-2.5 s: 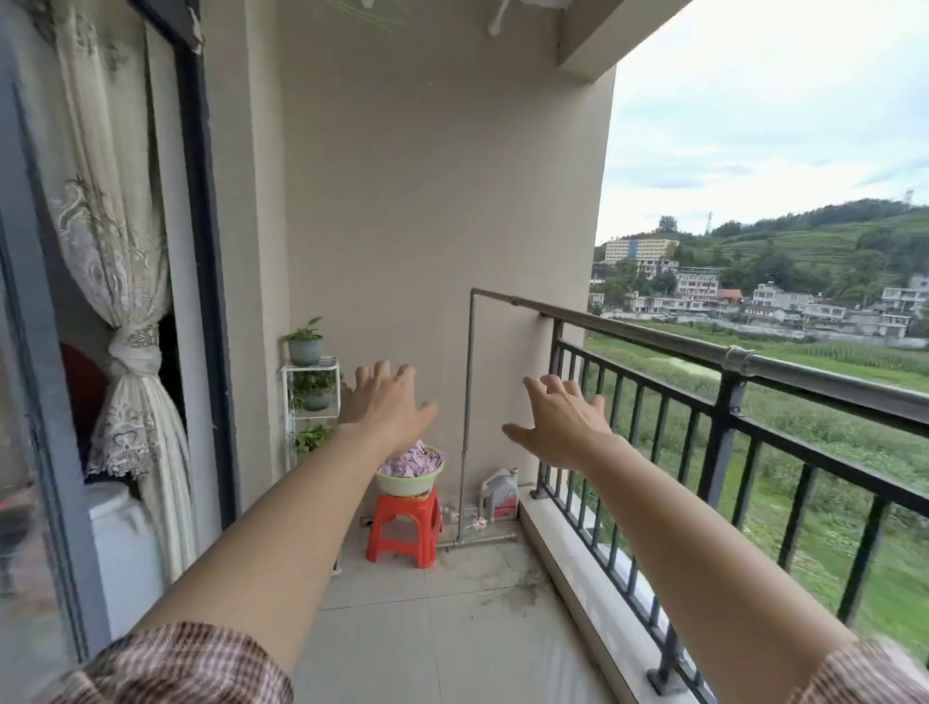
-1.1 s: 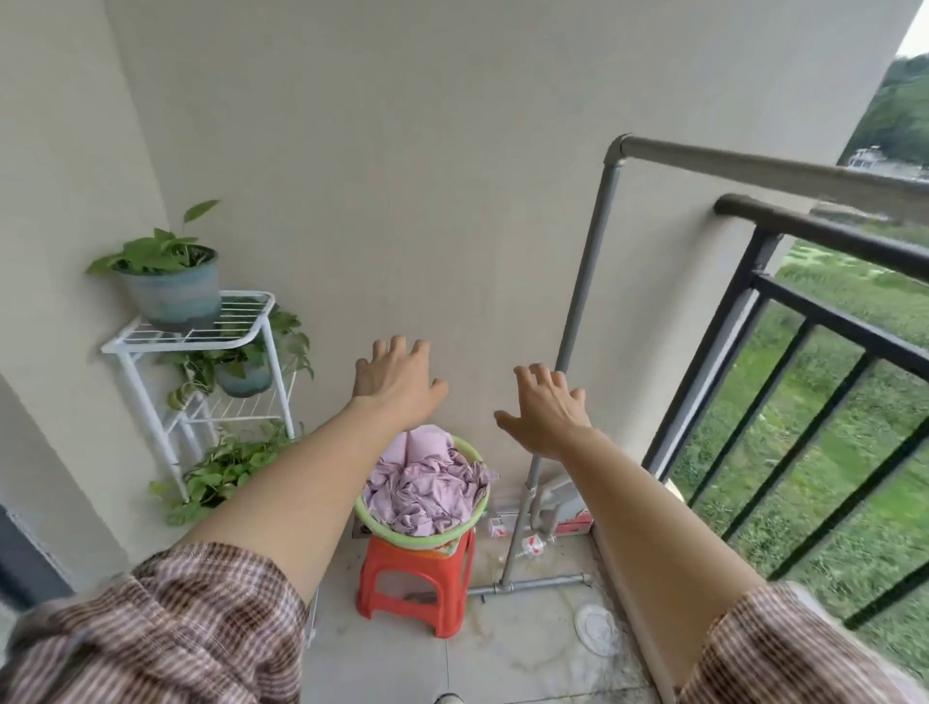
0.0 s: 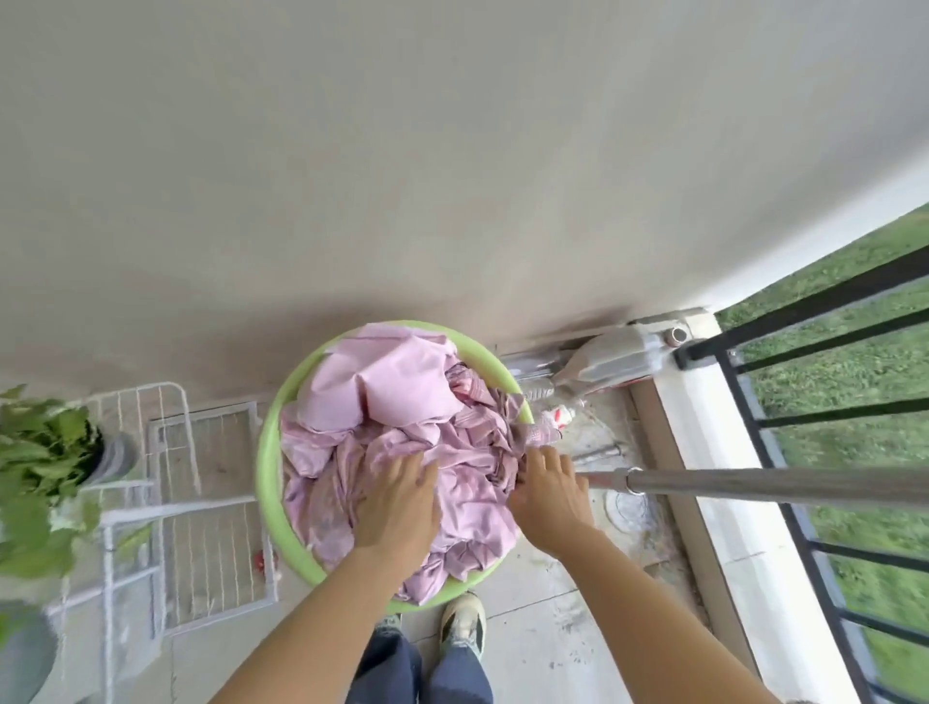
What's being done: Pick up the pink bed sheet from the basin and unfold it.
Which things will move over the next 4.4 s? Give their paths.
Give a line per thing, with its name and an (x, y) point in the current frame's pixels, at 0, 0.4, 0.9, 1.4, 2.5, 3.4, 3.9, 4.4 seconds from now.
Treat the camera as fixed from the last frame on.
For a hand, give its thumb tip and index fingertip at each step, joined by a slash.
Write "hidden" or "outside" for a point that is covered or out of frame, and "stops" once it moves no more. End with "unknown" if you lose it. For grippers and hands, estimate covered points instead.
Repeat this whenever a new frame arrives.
pink floral bed sheet: (406, 443) (410, 442) (463, 464) hidden hidden hidden hidden hidden
left hand: (438, 488)/(441, 447) (458, 468)/(459, 473) (524, 507)/(493, 346) unknown
right hand: (512, 486)/(525, 445) (528, 436)/(525, 451) (621, 256)/(575, 338) unknown

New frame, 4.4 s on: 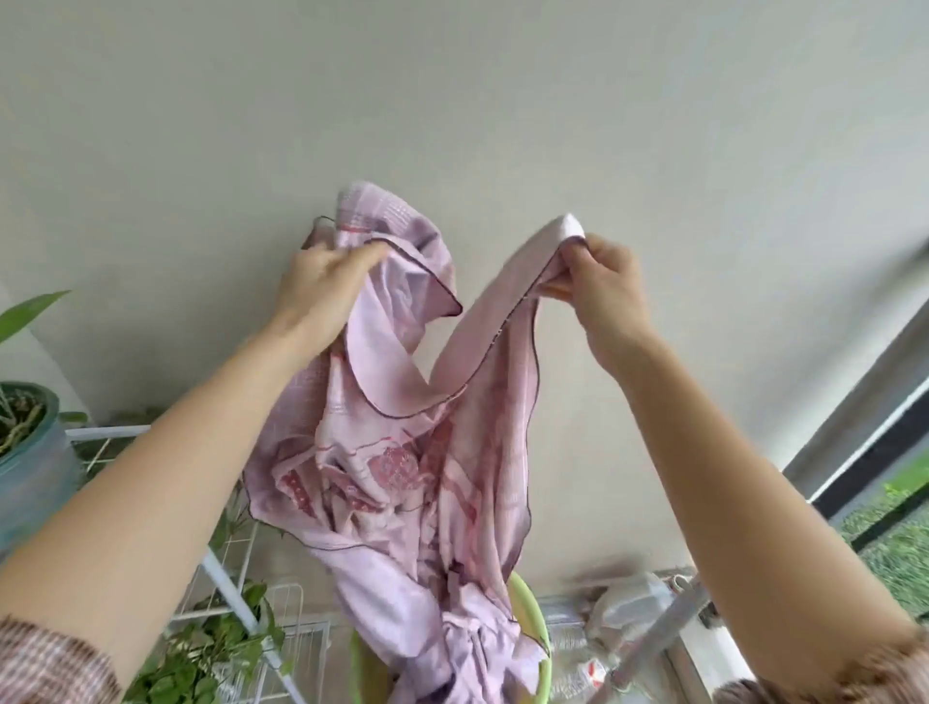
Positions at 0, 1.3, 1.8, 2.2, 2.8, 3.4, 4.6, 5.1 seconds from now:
pink floral bed sheet: (406, 472) (431, 431) (417, 434) (411, 373) (486, 381) (462, 410) (645, 229) hidden
left hand: (387, 243)/(380, 281) (478, 310)/(468, 304) (402, 296)/(422, 280) (394, 228)/(388, 236) (432, 322)/(411, 291) (556, 174)/(577, 235) (511, 279)/(540, 282) unknown
right hand: (554, 252)/(536, 272) (504, 215)/(483, 221) (499, 459)/(502, 452) (540, 168)/(512, 163) (520, 305)/(522, 288) (463, 314)/(481, 275) outside unknown

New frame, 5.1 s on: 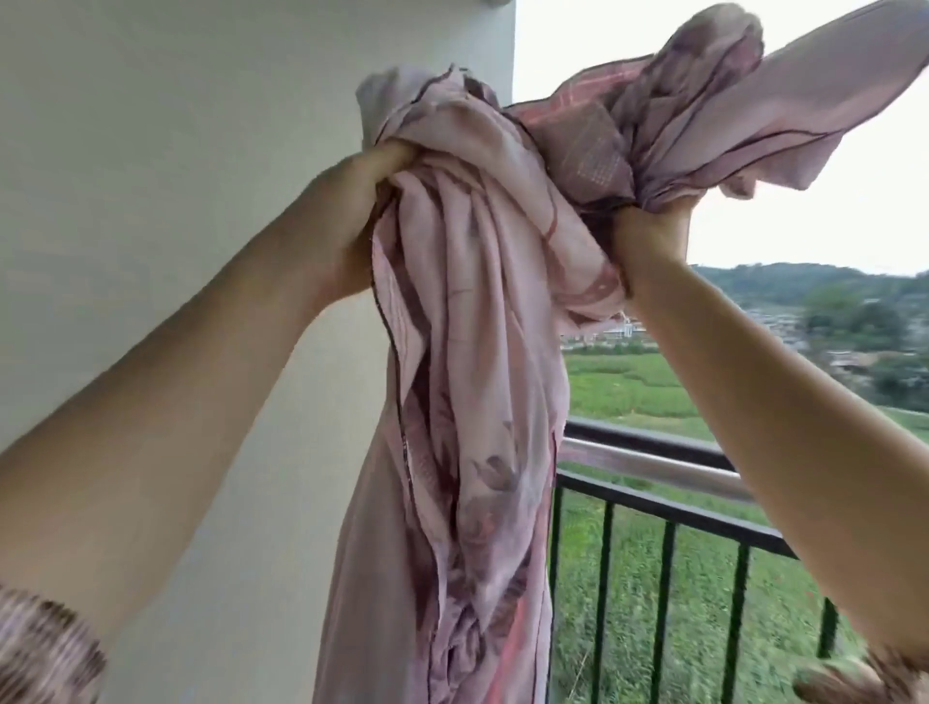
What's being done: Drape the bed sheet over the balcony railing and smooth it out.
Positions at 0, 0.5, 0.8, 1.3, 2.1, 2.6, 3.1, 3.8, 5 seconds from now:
pink floral bed sheet: (472, 334) (772, 441) (764, 593) outside (824, 636) (806, 686) outside outside outside
left hand: (434, 143)/(475, 155) (813, 271)/(822, 290) (763, 421)/(748, 428) (849, 537)/(775, 476) (634, 320)/(673, 342) (677, 414)/(621, 378) (722, 574)/(680, 554) (749, 479)/(735, 418) outside
right hand: (614, 222)/(660, 178) (827, 297)/(891, 263) (844, 428)/(844, 440) outside outside outside outside outside unknown

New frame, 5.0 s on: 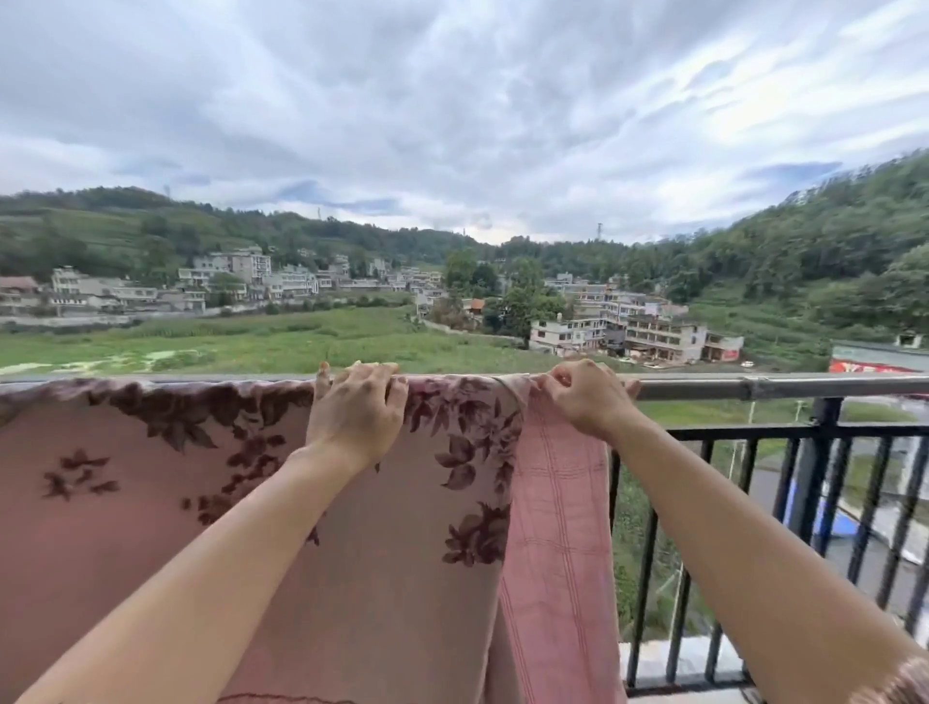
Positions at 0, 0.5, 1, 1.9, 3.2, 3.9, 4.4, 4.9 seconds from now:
pink floral bed sheet: (356, 544) (425, 536) (628, 526) (802, 522) outside outside outside outside
left hand: (399, 376)/(394, 363) (399, 372)/(388, 400) (570, 372)/(544, 387) (779, 364)/(758, 382) outside outside outside outside
right hand: (543, 376)/(545, 392) (712, 350)/(704, 363) (872, 328)/(861, 343) (853, 372)/(833, 379) outside/(923, 408) outside outside outside

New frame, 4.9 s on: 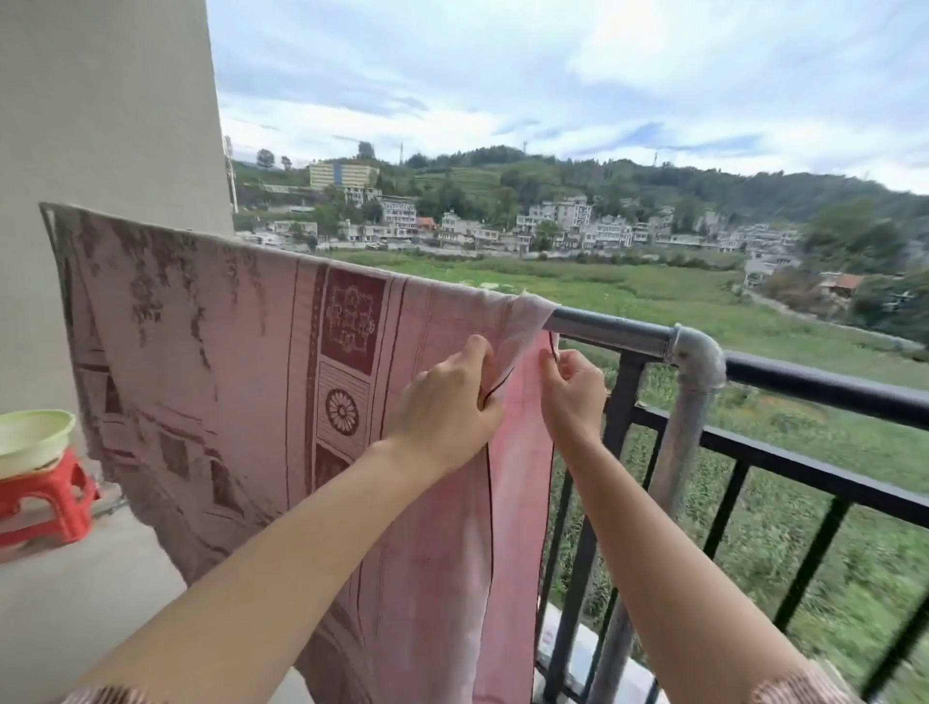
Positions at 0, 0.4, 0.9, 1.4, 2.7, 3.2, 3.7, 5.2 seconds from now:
pink floral bed sheet: (283, 421) (313, 428) (338, 428) (318, 413) (318, 413) (113, 276) (94, 254) (77, 249)
left hand: (497, 386)/(491, 361) (547, 322)/(557, 341) (616, 358)/(629, 346) (511, 403)/(524, 394) (69, 270)/(73, 263) (31, 239)/(35, 236) (43, 211)/(49, 214) (50, 211)/(53, 211)
right hand: (548, 350)/(550, 383) (583, 350)/(574, 342) (632, 349)/(603, 356) (574, 420)/(578, 387) (106, 251)/(111, 241) (62, 216)/(63, 207) (63, 195)/(70, 201) (89, 200)/(81, 198)

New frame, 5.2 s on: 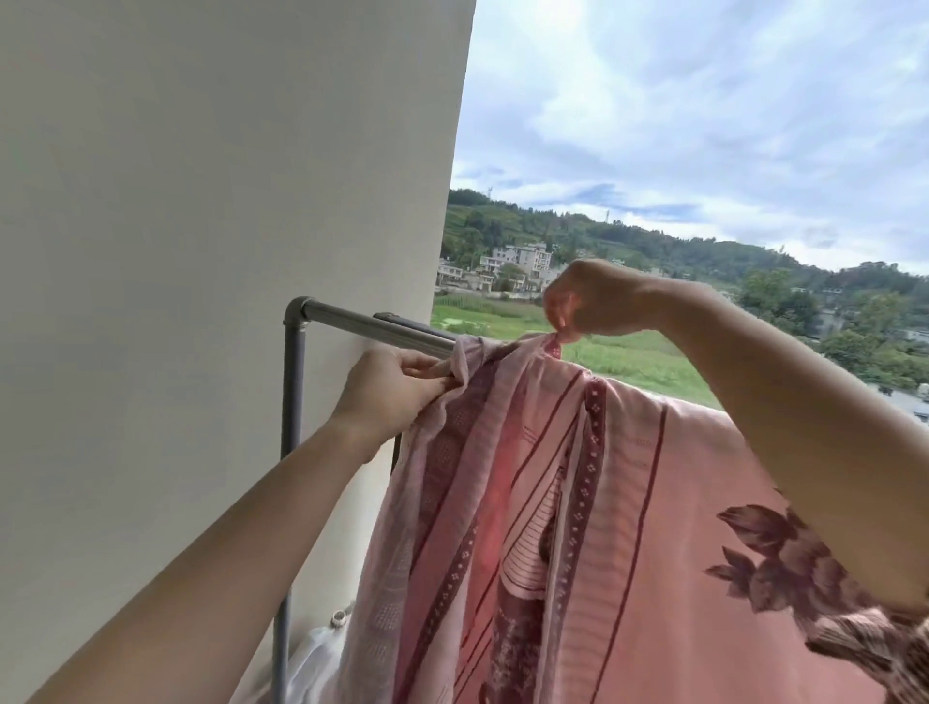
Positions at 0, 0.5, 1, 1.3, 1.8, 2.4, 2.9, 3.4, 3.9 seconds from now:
pink floral bed sheet: (595, 530) (584, 517) (523, 461) (476, 435) (421, 465) (454, 516) (523, 565) (579, 641) (523, 591)
left hand: (460, 374)/(453, 369) (445, 363)/(446, 385) (407, 266)/(404, 303) (325, 273)/(350, 282) (250, 313)/(274, 328) (275, 311)/(252, 305) (422, 337)/(427, 329) (424, 338)/(422, 330) (317, 331)/(274, 321)
right hand: (561, 338)/(557, 339) (477, 344)/(454, 365) (448, 261)/(451, 285) (378, 278)/(382, 286) (320, 289)/(340, 299) (423, 332)/(448, 356) (610, 394)/(625, 384) (764, 411)/(745, 415) (468, 371)/(487, 328)

